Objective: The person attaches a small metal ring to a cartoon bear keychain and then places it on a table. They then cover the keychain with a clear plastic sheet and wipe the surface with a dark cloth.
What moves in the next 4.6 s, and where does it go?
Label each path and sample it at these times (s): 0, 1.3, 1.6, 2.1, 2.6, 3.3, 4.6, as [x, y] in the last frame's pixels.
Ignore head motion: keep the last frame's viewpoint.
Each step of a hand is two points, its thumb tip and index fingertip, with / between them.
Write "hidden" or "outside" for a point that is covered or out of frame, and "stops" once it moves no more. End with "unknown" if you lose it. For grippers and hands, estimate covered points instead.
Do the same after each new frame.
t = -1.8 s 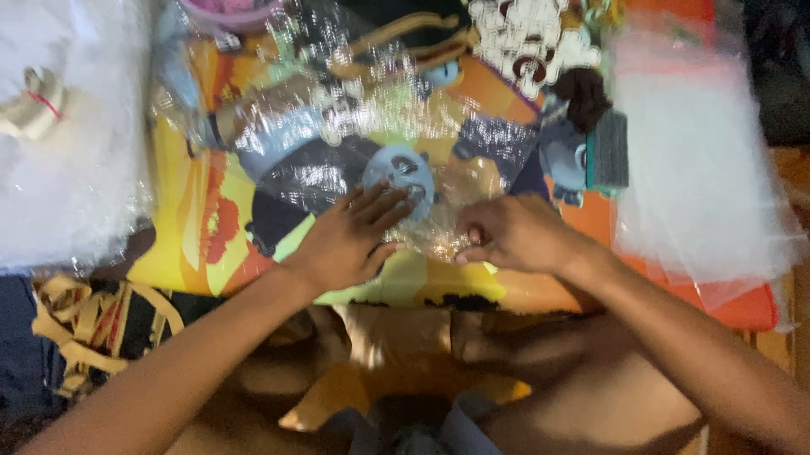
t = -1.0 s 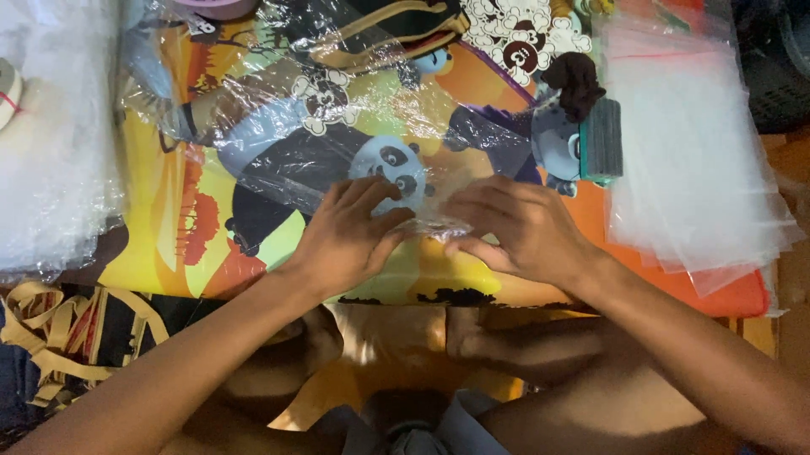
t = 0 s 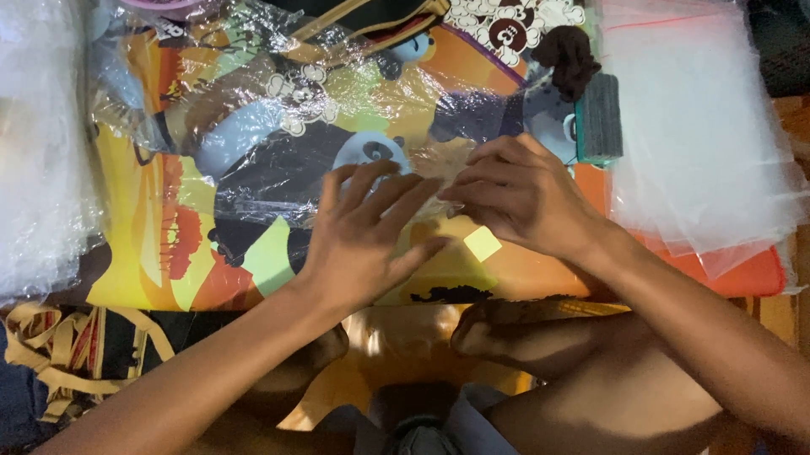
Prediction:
clear plastic bag: [348, 133] [380, 163] [380, 166] [380, 165] [383, 189] [386, 179] [363, 184]
dark brown cloth: [567, 61] [567, 61] [567, 61] [567, 61] [567, 61] [568, 61] [468, 176]
left hand: [447, 237]/[436, 187] [384, 238]/[376, 176] [383, 249]/[374, 180] [426, 199]/[419, 127] [464, 169]/[468, 108] [514, 243]/[511, 189] [439, 254]/[439, 149]
right hand: [459, 209]/[452, 200] [504, 236]/[503, 230] [535, 234]/[502, 175] [501, 208]/[494, 187] [509, 303]/[509, 231] [560, 108]/[595, 48] [497, 164]/[455, 152]

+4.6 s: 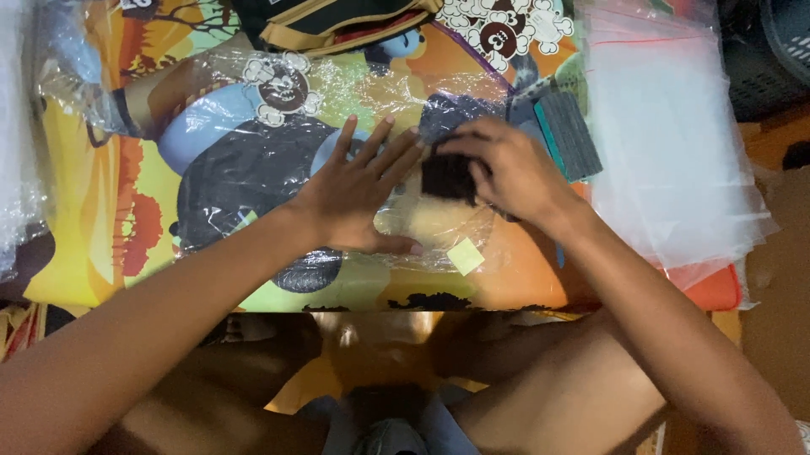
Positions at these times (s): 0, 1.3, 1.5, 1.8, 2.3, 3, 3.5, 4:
clear plastic bag: [342, 177] [341, 166] [335, 169] [332, 179] [313, 182] [306, 163] stops
dark brown cloth: [451, 174] [477, 145] [461, 164] [456, 158] [429, 159] [441, 204] [453, 82] [432, 164]
left hand: [418, 254]/[422, 145] [405, 262]/[393, 190] [412, 261]/[395, 186] [472, 303]/[485, 240] [456, 259]/[448, 265] [462, 312]/[489, 276] [441, 322]/[489, 306] [448, 308]/[491, 302]
right hand: [481, 164]/[440, 149] [453, 153]/[451, 116] [437, 188]/[432, 143] [431, 175]/[426, 136] [408, 169]/[409, 142] [447, 229]/[429, 211] [474, 101]/[450, 76] [444, 178]/[436, 156]

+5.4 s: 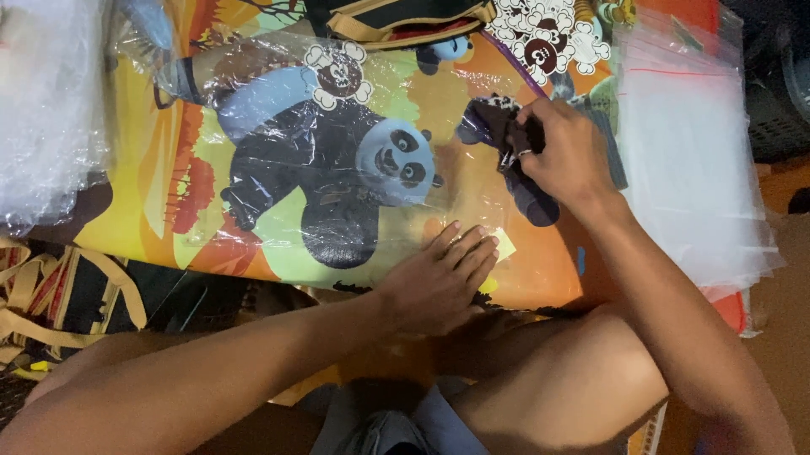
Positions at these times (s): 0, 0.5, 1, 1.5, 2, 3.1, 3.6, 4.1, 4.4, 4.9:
clear plastic bag: [354, 158] [357, 164] [352, 170] [427, 142] [477, 79] [422, 101] [392, 143] [379, 173] [362, 199] [370, 252]
dark brown cloth: [504, 128] [465, 181] [482, 170] [601, 181] [616, 152] [575, 188] [560, 230] [546, 171] [536, 175] [530, 180]
left hand: [484, 311]/[497, 253] [436, 263]/[465, 205] [430, 281]/[458, 235] [395, 150]/[432, 123] [330, 50]/[360, 65] [218, 5]/outside [383, 281]/[419, 229] [334, 234]/[353, 225] [395, 257]/[360, 184] [352, 298]/[426, 249]
right hand: [528, 150]/[521, 121] [486, 202]/[464, 154] [500, 181]/[479, 136] [542, 161]/[549, 140] [604, 96]/[617, 96] [620, 93]/[601, 125] [527, 192]/[555, 200] [553, 188]/[559, 117] [542, 177]/[525, 131] [513, 167]/[498, 136]

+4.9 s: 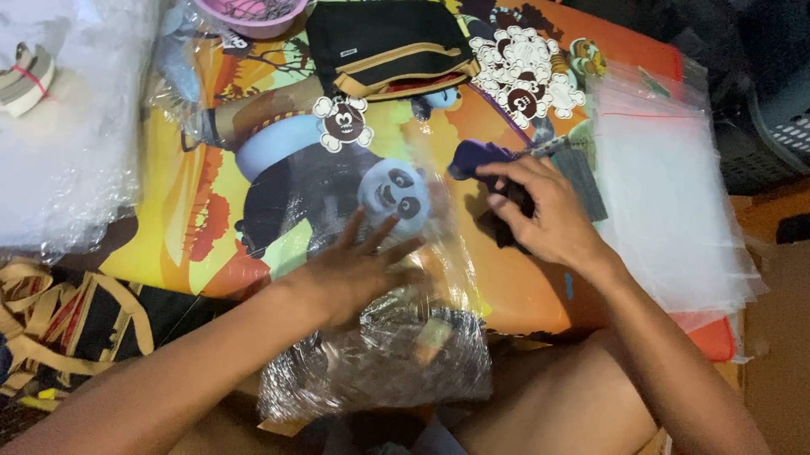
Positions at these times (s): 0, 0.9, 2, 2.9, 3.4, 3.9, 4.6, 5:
clear plastic bag: [367, 278] [397, 189] [395, 191] [406, 194] [403, 195] [406, 201] [403, 198] [397, 196]
dark brown cloth: [510, 209] [520, 218] [541, 226] [574, 171] [383, 268] [515, 197] [405, 203] [469, 151]
left hand: [350, 321]/[419, 274] [403, 285]/[394, 201] [371, 288]/[375, 182] [385, 319]/[396, 196] [358, 307]/[397, 210] [389, 324]/[396, 204] [386, 324]/[390, 204] [411, 311]/[405, 190]
right hand: [495, 197]/[481, 170] [523, 163]/[537, 116] [516, 207]/[516, 197] [559, 214]/[573, 175] [396, 312]/[379, 288] [530, 204]/[514, 184] [410, 205]/[402, 190] [482, 160]/[469, 132]

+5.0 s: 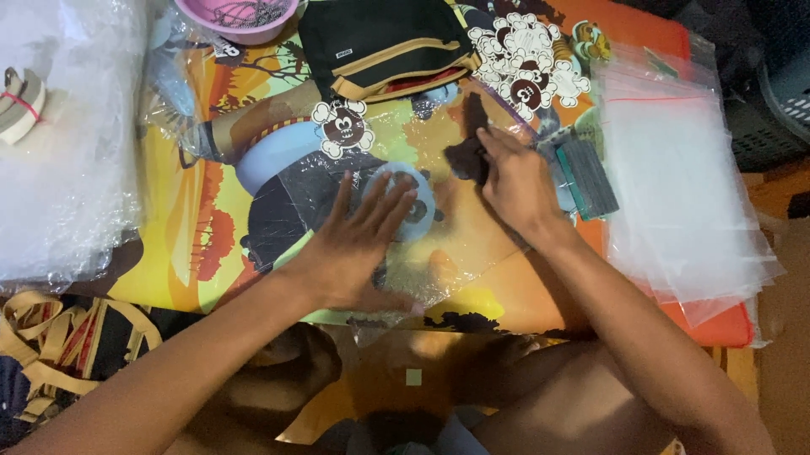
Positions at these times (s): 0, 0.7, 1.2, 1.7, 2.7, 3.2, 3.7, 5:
clear plastic bag: [405, 202] [416, 200] [422, 200] [424, 206] [434, 228] [442, 231] [440, 231] [450, 203]
dark brown cloth: [475, 149] [383, 190] [465, 128] [393, 203] [391, 172] [527, 112] [370, 324] [563, 176]
left hand: [426, 319]/[412, 195] [368, 268]/[334, 160] [367, 267]/[351, 170] [366, 267]/[350, 168] [392, 290]/[372, 195] [393, 280]/[375, 180] [400, 255]/[404, 204] [339, 151]/[340, 159]
right hand: [489, 157]/[474, 129] [395, 179]/[374, 158] [469, 128]/[445, 96] [429, 250]/[394, 208] [431, 202]/[396, 182] [546, 118]/[523, 83] [408, 350]/[382, 333] [521, 152]/[556, 86]

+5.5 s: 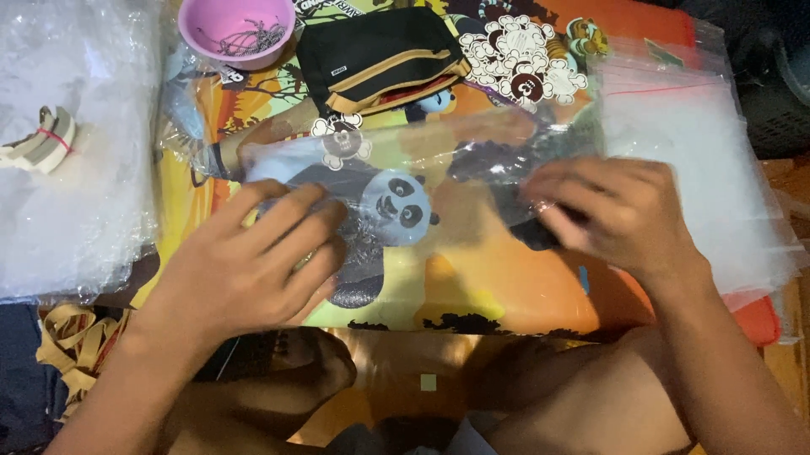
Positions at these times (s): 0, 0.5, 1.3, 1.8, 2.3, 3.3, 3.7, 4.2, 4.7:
clear plastic bag: [424, 183] [431, 197] [430, 203] [443, 214] [447, 217] [330, 217] [284, 209] [293, 209] [296, 213]
dark brown cloth: [557, 217] [530, 212] [532, 156] [393, 183] [480, 129] [660, 144] [661, 163] stops
black pouch with tan zippers: [381, 58] [381, 58] [381, 58] [381, 58] [381, 58] [381, 58] [381, 58] [365, 51] [386, 60]
left hand: [340, 260]/[322, 247] [385, 275]/[388, 197] [408, 303]/[394, 203] [415, 319]/[411, 219] [419, 319]/[414, 215] [287, 298]/[275, 190] [242, 240]/[227, 151] [302, 261]/[296, 187] [255, 264]/[300, 192]
right hand: [540, 190]/[528, 195] [529, 205]/[531, 163] [532, 178]/[509, 156] [426, 215]/[388, 196] [499, 152]/[470, 131] [650, 164]/[663, 154] [554, 131]/[588, 75] [398, 115]/[375, 60] [415, 104]/[392, 91]

